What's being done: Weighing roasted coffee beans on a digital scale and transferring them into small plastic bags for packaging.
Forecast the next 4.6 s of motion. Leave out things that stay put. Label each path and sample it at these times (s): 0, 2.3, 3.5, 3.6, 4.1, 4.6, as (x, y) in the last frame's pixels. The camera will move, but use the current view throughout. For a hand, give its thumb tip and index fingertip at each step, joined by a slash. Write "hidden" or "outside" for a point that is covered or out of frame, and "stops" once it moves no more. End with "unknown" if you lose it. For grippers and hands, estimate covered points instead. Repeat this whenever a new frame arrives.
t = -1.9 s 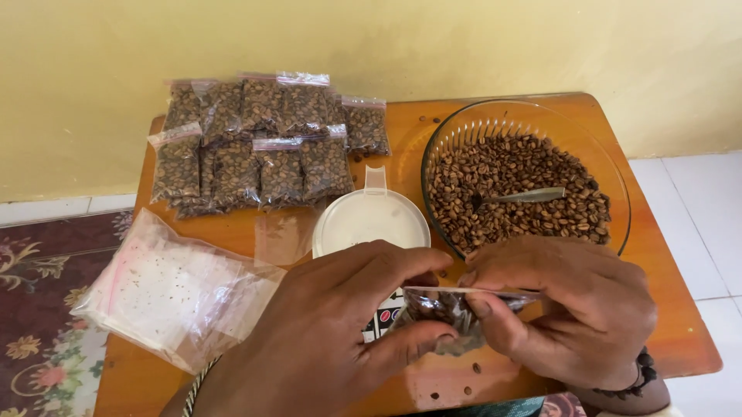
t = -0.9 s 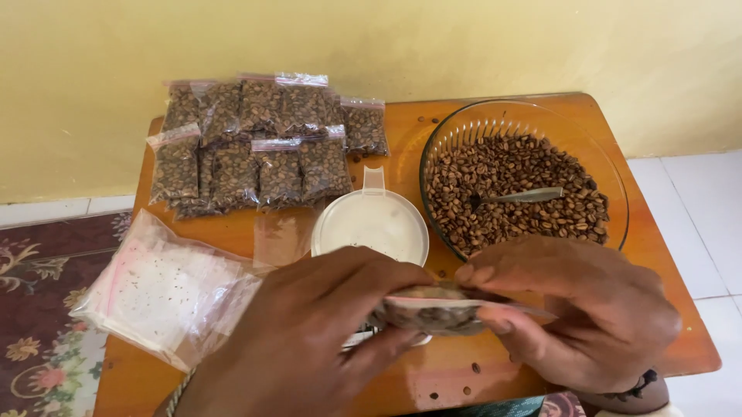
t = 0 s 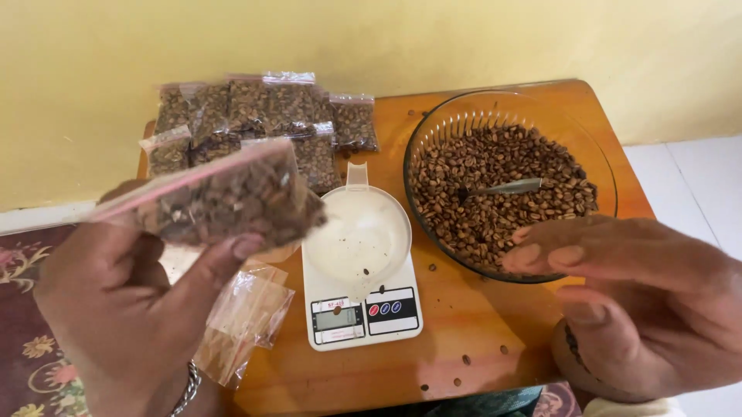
small zip bag of coffee beans: (226, 203) (202, 165) stops
clear plastic measuring cup: (358, 235) (358, 235) (374, 253) (374, 269) (417, 353) (437, 404)
left hand: (232, 225)/(202, 231) (243, 177)/(237, 151) (320, 246)/(330, 236) (324, 234)/(330, 206) (335, 239)/(369, 222) (455, 359)/(454, 338)

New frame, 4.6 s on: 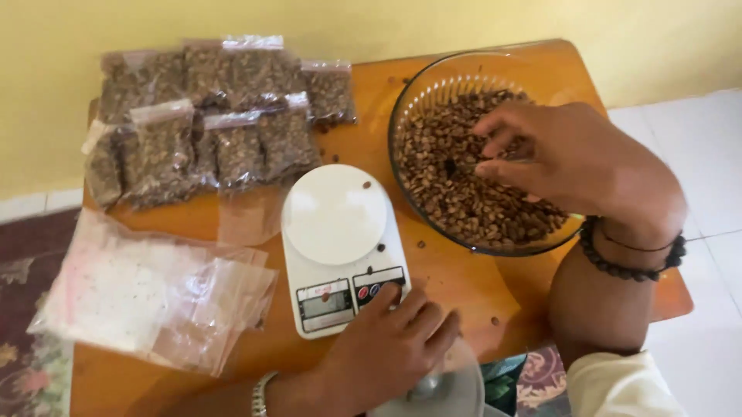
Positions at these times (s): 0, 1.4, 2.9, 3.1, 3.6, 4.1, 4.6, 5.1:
clear plastic measuring cup: (435, 388) (333, 219) (340, 215) stops
metal spoon: hidden (494, 137) (447, 140) (447, 138) (470, 115) (494, 130) (498, 130) (507, 123)
left hand: (451, 343)/(450, 323) (286, 210)/(295, 179) (290, 203)/(304, 178) stops
right hand: (482, 171)/(478, 141) (503, 99)/(495, 118) (493, 75)/(474, 83) (492, 74)/(475, 82) (523, 51)/(509, 56) (502, 93)/(493, 115) (504, 81)/(499, 104) (537, 60)/(525, 80)

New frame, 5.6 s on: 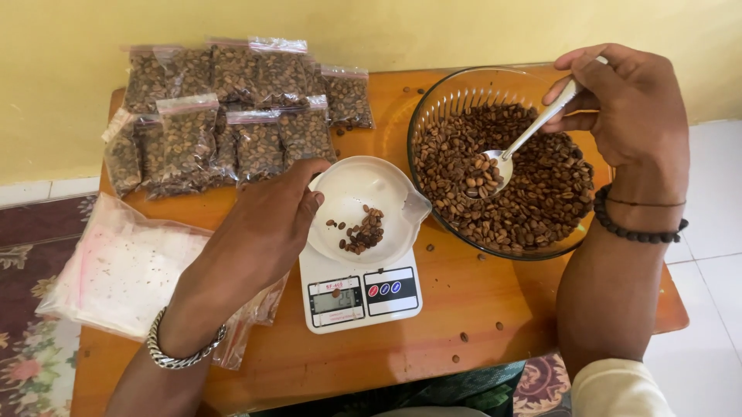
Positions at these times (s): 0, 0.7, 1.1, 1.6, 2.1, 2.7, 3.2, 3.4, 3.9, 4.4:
metal spoon: (533, 127) (479, 144) (479, 145) (547, 160) (520, 183) (517, 170) (523, 161) (531, 154) (468, 152) (441, 158)
right hand: (576, 62)/(557, 71) (538, 70)/(518, 81) (537, 87)/(520, 87) (607, 109)/(593, 113) (555, 148)/(543, 152) (561, 148)/(547, 154) (582, 143)/(569, 144) (600, 137)/(584, 136) (536, 110)/(515, 118) (500, 114)/(478, 121)

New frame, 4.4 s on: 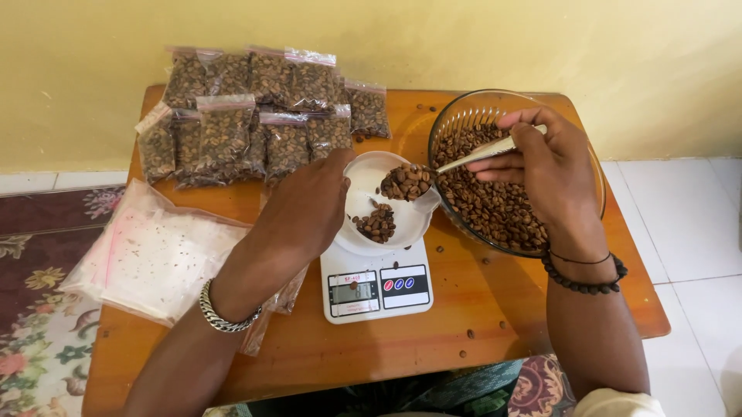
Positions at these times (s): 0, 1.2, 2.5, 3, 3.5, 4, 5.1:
metal spoon: (464, 160) (524, 124) (522, 157) (530, 154) (508, 156) (462, 157) (452, 157)
left hand: (342, 185)/(352, 167) (340, 183)/(351, 161) (339, 184)/(351, 158) (340, 185)/(350, 160) (338, 185)/(352, 161) (342, 183)/(354, 158) (323, 186)/(326, 146)
right hand: (518, 124)/(499, 129) (585, 103)/(569, 109) (571, 134)/(562, 144) (588, 126)/(574, 138) (574, 114)/(556, 129) (518, 107)/(503, 125) (492, 115)/(477, 129)

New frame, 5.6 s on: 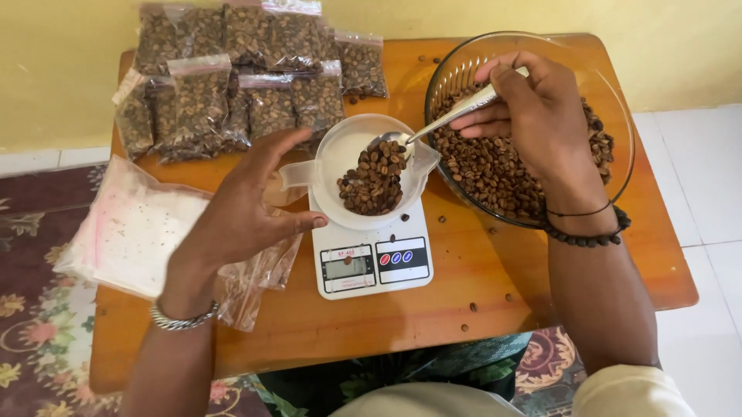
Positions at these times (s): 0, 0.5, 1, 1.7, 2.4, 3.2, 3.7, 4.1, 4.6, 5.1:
metal spoon: (449, 117) (451, 117) (444, 120) (446, 111) (562, 69) (547, 109) (548, 110) (559, 99) (473, 106) (445, 112)
left hand: (327, 221)/(310, 133) (312, 194)/(299, 159) (314, 190)/(295, 155) (319, 195)/(295, 155) (321, 199)/(294, 149) (318, 200)/(286, 146) (317, 208)/(288, 146) (308, 214)/(286, 143) (296, 217)/(279, 141) (303, 218)/(282, 140)
right hand: (497, 65)/(477, 82) (500, 65)/(481, 80) (497, 67)/(479, 81) (501, 63)/(484, 75) (635, 43)/(617, 52) (614, 82)/(598, 86) (619, 78)/(599, 83) (646, 55)/(619, 62) (548, 42)/(522, 56) (506, 48)/(487, 64)

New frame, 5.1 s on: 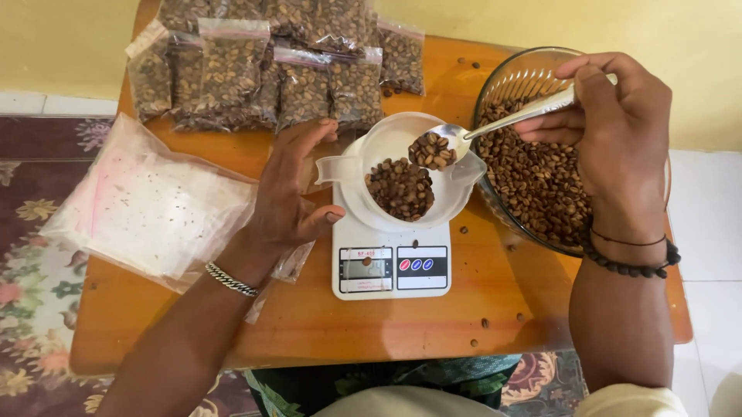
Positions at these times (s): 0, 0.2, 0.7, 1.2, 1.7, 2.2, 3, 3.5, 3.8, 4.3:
metal spoon: (502, 123) (503, 121) (509, 118) (557, 90) (581, 141) (594, 135) (538, 128) (513, 132) (512, 133) (541, 126)
right hand: (586, 66)/(559, 79) (590, 64)/(562, 79) (603, 63)/(575, 72) (666, 50)/(630, 58) (646, 108)/(626, 120) (674, 118)/(649, 116) (636, 79)/(603, 88) (595, 81)/(564, 95) (595, 82)/(564, 94) (670, 89)/(630, 88)

